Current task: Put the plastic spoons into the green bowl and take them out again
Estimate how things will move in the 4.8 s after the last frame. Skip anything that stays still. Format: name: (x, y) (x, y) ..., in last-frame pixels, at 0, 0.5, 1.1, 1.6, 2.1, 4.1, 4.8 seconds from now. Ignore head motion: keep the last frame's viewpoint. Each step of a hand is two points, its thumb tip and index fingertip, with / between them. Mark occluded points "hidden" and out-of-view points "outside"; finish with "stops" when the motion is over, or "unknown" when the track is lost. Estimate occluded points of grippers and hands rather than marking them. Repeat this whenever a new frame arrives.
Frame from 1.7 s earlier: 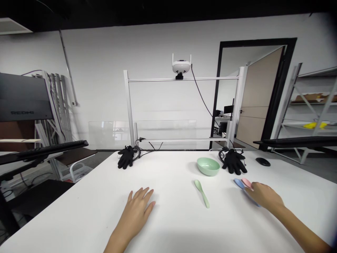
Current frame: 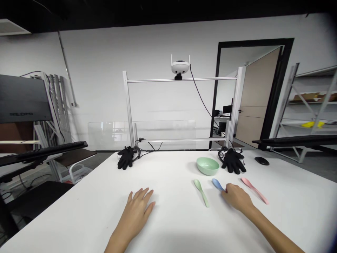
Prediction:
pink plastic spoon: (254, 189) (254, 189) (254, 189) (254, 189) (254, 189) (253, 186) (213, 164)
left hand: (153, 203)/(153, 192) (153, 203)/(153, 192) (153, 201)/(153, 190) (153, 195)/(153, 185) (151, 195)/(151, 186) (152, 198)/(152, 188) (151, 199)/(152, 190)
right hand: (226, 192)/(228, 196) (226, 194)/(228, 197) (221, 182)/(225, 187) (213, 183)/(213, 176) (214, 185)/(215, 178) (253, 187)/(258, 193) (212, 164)/(217, 171)

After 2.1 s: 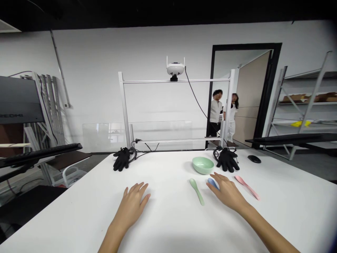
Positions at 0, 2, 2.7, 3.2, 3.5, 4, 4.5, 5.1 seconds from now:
pink plastic spoon: (246, 186) (246, 182) (208, 163) (207, 167) stops
right hand: (209, 183)/(210, 176) (246, 184)/(251, 190) (208, 163)/(213, 170) (208, 167)/(212, 167) (208, 168)/(213, 166) (208, 165)/(212, 168) (218, 167)/(220, 166) (223, 187)/(224, 181)

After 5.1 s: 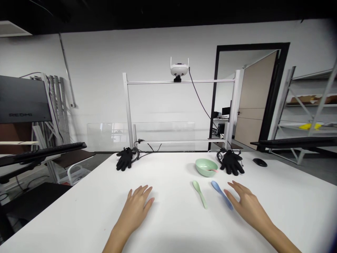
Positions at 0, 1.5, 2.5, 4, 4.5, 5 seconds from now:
pink plastic spoon: (212, 170) (212, 170) (210, 169) (228, 191) stops
right hand: (227, 191)/(228, 184) (223, 188)/(224, 183) (212, 169)/(215, 167) (234, 197)/(238, 204) stops

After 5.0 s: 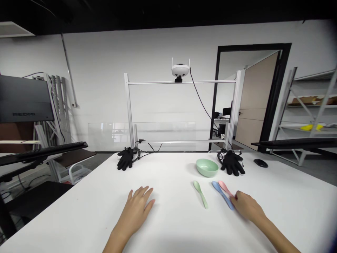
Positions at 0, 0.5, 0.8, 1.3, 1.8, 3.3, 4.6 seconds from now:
blue plastic spoon: (223, 194) (223, 194) (223, 194) (219, 190) (219, 189) (248, 191) (245, 188)
right hand: (233, 196)/(237, 205) (233, 196)/(238, 205) (233, 195)/(237, 204) (224, 194)/(222, 188) (225, 191)/(226, 193) (252, 196)/(254, 199) (223, 189)/(223, 185)

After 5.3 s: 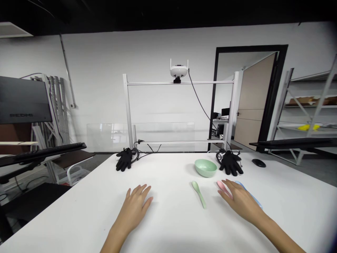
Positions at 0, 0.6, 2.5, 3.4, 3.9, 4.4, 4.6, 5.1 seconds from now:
pink plastic spoon: (222, 187) (226, 191) hidden (211, 171) (211, 171) (211, 171) (211, 171) (208, 169)
right hand: (221, 190)/(221, 187) (227, 191)/(235, 202) unknown

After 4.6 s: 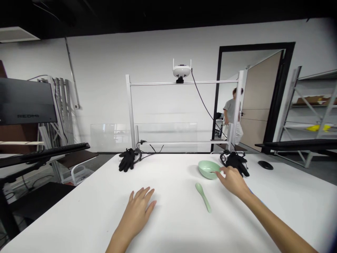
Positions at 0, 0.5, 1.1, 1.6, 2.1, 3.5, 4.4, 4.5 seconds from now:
pink plastic spoon: (214, 172) (212, 171) (213, 165) (212, 186) (210, 194) stops
green plastic spoon: (203, 197) (203, 197) (203, 197) (203, 197) (203, 197) (200, 191) (225, 192) (225, 192)
right hand: (218, 172)/(220, 171) (212, 171)/(216, 169) (213, 165)/(219, 170) (217, 190)/(219, 197) (215, 196)/(216, 203) (205, 198)/(204, 198) (230, 195)/(232, 199) (230, 196)/(232, 200)

